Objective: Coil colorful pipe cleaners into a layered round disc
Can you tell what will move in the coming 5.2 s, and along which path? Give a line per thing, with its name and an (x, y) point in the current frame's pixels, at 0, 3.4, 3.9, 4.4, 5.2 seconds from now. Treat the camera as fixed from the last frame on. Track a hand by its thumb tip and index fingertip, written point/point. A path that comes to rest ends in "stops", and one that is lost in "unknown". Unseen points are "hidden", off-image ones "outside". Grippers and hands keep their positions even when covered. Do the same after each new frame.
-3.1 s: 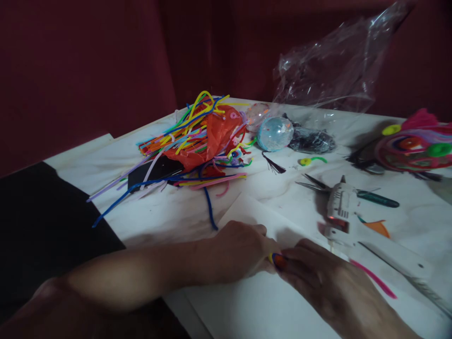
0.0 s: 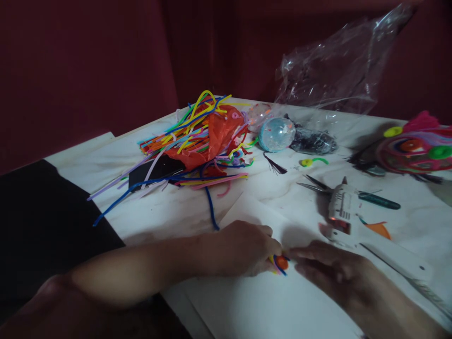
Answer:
left hand: (278, 272)/(280, 264) (274, 261)/(280, 254) (271, 259)/(271, 253) (265, 260)/(265, 261) (276, 270)/(278, 260)

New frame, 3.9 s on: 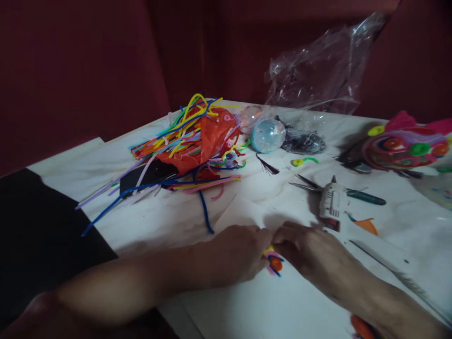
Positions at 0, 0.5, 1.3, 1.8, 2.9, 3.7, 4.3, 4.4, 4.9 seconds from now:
left hand: (265, 261)/(265, 255) (259, 263)/(259, 264) (270, 272)/(271, 262) (269, 268)/(269, 260) (264, 261)/(263, 266) (272, 272)/(271, 262) (269, 268)/(272, 263) (268, 267)/(273, 262) (269, 271)/(268, 267)
right hand: (280, 242)/(275, 250) (283, 245)/(280, 253) (284, 249)/(279, 265) (284, 265)/(272, 267) (285, 265)/(277, 273) (288, 266)/(279, 270) (289, 261)/(277, 271) (290, 262)/(279, 271) (287, 269)/(280, 275)

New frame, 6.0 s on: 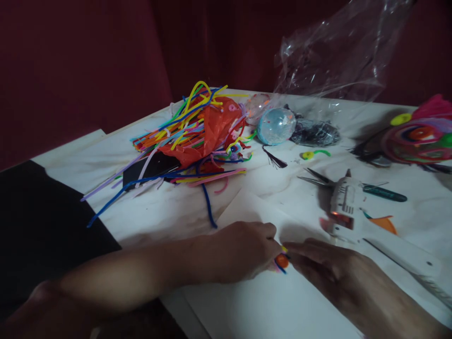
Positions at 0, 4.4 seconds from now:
left hand: (274, 266)/(273, 261) (266, 259)/(271, 253)

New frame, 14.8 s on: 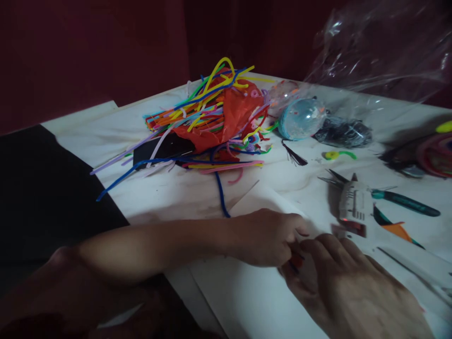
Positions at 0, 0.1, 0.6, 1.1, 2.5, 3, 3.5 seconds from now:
left hand: (285, 250)/(311, 244) (286, 252)/(311, 243) (284, 249)/(286, 251) (279, 246)/(274, 246) (273, 255)/(273, 262) (282, 256)/(277, 258) (286, 258)/(275, 258)

